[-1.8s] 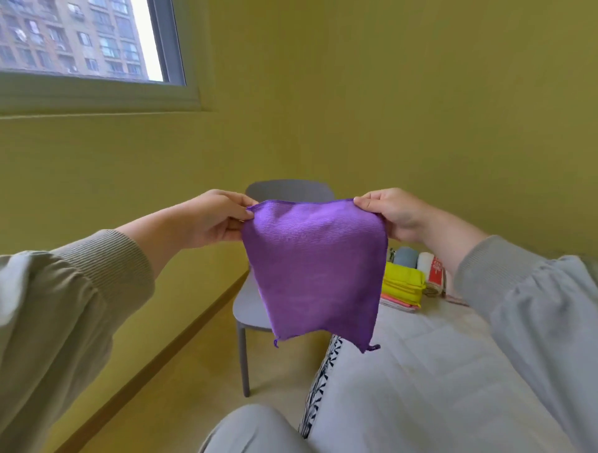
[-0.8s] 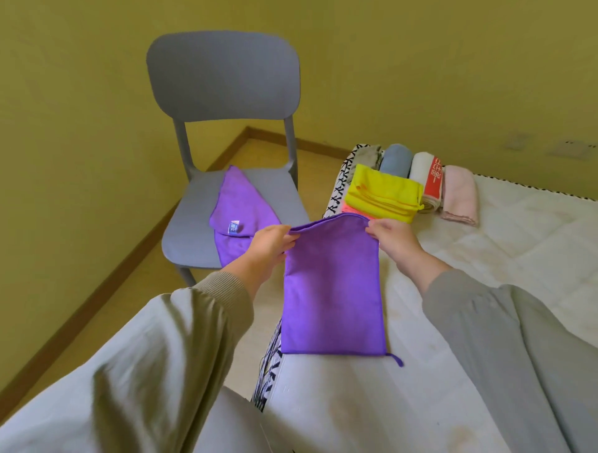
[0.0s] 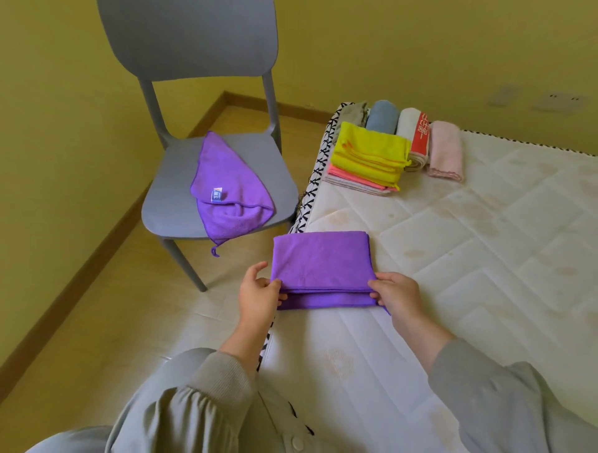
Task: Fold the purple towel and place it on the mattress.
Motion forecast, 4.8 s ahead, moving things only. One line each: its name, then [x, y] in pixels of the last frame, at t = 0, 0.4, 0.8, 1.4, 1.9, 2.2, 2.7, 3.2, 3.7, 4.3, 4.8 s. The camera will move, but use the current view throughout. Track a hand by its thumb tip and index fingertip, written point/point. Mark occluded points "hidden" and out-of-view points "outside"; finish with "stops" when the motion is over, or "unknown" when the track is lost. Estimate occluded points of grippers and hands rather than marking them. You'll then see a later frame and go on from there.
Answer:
purple towel: [322, 270] [324, 274] [324, 273] [332, 285] [341, 286] [338, 285] [347, 299] [344, 297] [345, 297] [345, 296] [344, 308]
left hand: [274, 284]/[268, 266] [277, 300]/[276, 277] [282, 283]/[270, 268] [307, 279]/[313, 255] [325, 281]/[316, 255] [314, 255]/[305, 245] [308, 334]/[308, 334] [310, 277]/[309, 278] [320, 281]/[317, 279] [312, 286]/[321, 278] [309, 284]/[299, 279]
right hand: [370, 283]/[371, 275] [374, 301]/[372, 292] [362, 275]/[367, 281] [355, 272]/[358, 254] [363, 271]/[375, 248] [373, 279]/[387, 285] [369, 253]/[374, 249] [379, 275]/[387, 282] [373, 295]/[370, 288] [370, 294]/[364, 279] [371, 290]/[378, 280]

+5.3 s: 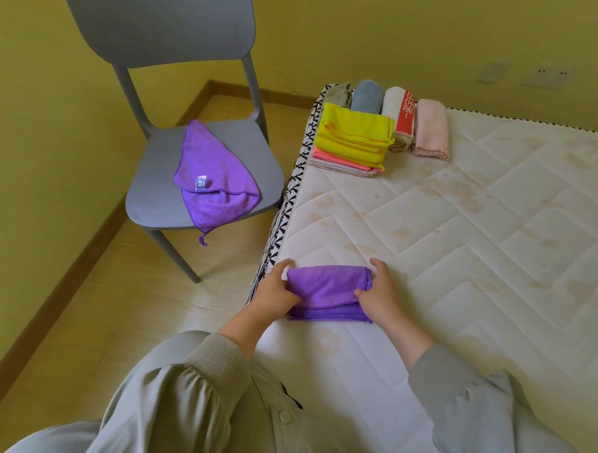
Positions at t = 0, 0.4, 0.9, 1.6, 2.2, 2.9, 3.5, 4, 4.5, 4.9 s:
purple towel: [329, 293] [336, 293] [327, 296] [331, 294] [332, 294] [331, 292] [339, 278] [373, 211] [428, 157] [415, 171]
left hand: [294, 298]/[290, 260] [321, 292]/[320, 262] [321, 292]/[312, 259] [277, 273]/[287, 272] [307, 267]/[302, 266] [294, 272]/[292, 259] [309, 256]/[309, 261] [319, 212]/[317, 207] [353, 209]/[338, 188] [353, 208]/[339, 187]
right hand: [358, 288]/[371, 258] [366, 293]/[368, 251] [339, 292]/[341, 270] [346, 272]/[358, 282] [343, 279]/[350, 282] [341, 275]/[353, 281] [358, 255]/[348, 262] [390, 207]/[389, 201] [447, 157]/[442, 151] [430, 164]/[431, 165]

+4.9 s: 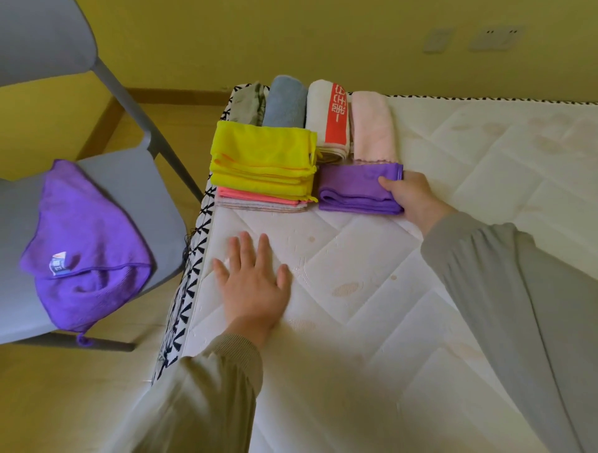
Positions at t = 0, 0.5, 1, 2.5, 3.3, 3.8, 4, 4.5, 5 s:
purple towel with white label: [86, 249] [86, 249] [86, 249] [80, 282] outside hidden hidden hidden hidden
left hand: [281, 262]/[260, 232] [281, 263]/[260, 233] [265, 267]/[258, 234] [116, 302]/[111, 317] unknown
right hand: [376, 179]/[377, 177] [336, 216]/[341, 195] [300, 269]/[309, 249] [139, 294]/[179, 245] outside unknown

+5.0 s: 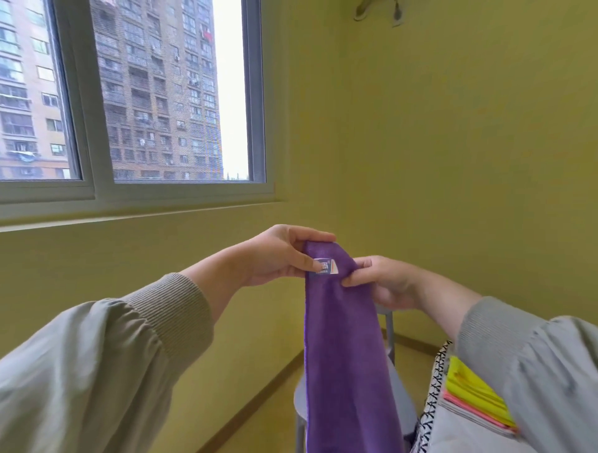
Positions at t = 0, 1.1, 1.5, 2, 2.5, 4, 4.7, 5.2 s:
purple towel with white label: [346, 355] [340, 355] [357, 358] [334, 361] [323, 367] [400, 422] outside outside
left hand: [320, 272]/[336, 243] [326, 271]/[324, 258] [324, 247]/[331, 266] [274, 241]/[298, 266] [290, 238]/[277, 267] [334, 309]/[338, 324] [390, 373]/[399, 390] [401, 386]/[406, 400]
right hand: [342, 287]/[323, 279] [344, 235]/[341, 247] [338, 247]/[330, 249] [334, 251]/[336, 255] [341, 288]/[328, 291] [496, 298]/[488, 301] [546, 398]/[540, 408] [523, 388]/[519, 403]

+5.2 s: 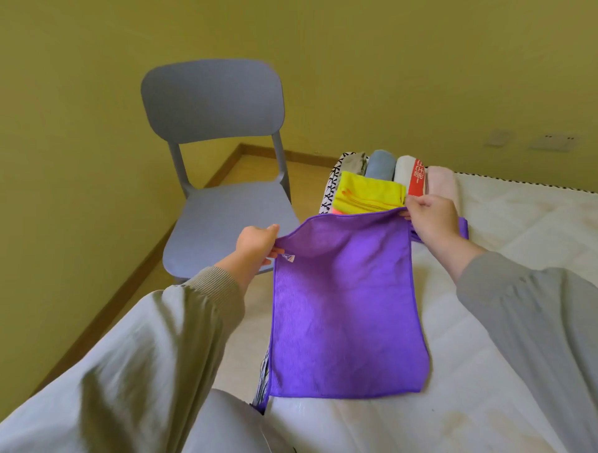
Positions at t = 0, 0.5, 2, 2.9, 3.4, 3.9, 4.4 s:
purple towel with white label: [346, 308] [347, 324] [345, 336] [362, 255] [363, 304] stops
left hand: [275, 226]/[280, 241] [274, 296]/[275, 296] [275, 338]/[278, 344] [297, 250]/[300, 253] [297, 304]/[300, 314] [300, 324]/[296, 332] [298, 331]/[295, 325]
right hand: [409, 198]/[401, 213] [404, 221]/[400, 232] [424, 330]/[425, 330] [431, 226]/[431, 225] [433, 308]/[440, 321] [439, 332]/[442, 337] [432, 340]/[443, 346]

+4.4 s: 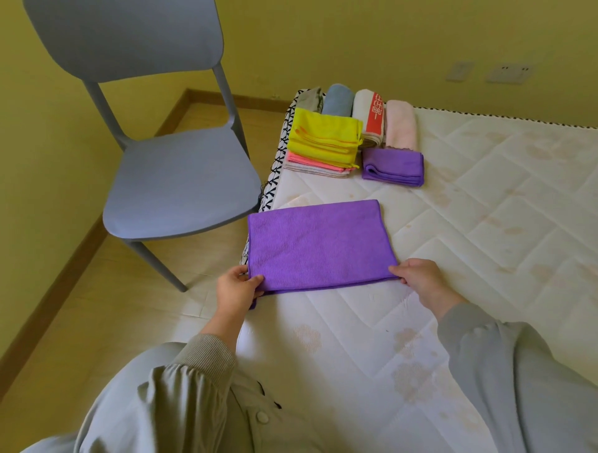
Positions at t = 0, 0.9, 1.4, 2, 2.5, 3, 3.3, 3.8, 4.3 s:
purple towel with white label: [320, 247] [321, 247] [323, 246] [322, 255] [321, 257] [319, 257] [322, 258] [322, 259] [298, 247]
left hand: [259, 278]/[256, 272] [264, 262]/[258, 287] [270, 282]/[268, 284] [277, 257]/[273, 244] [289, 250]/[280, 228] [289, 248]/[277, 225] [285, 244]/[268, 221] [285, 250]/[273, 223] [275, 194]/[269, 158]
right hand: [388, 271]/[398, 274] [391, 261]/[396, 269] [393, 263]/[391, 266] [386, 264]/[398, 250] [305, 239]/[307, 216] [322, 239]/[325, 220] [344, 234]/[353, 212] [371, 222]/[372, 228] [296, 190]/[293, 182]

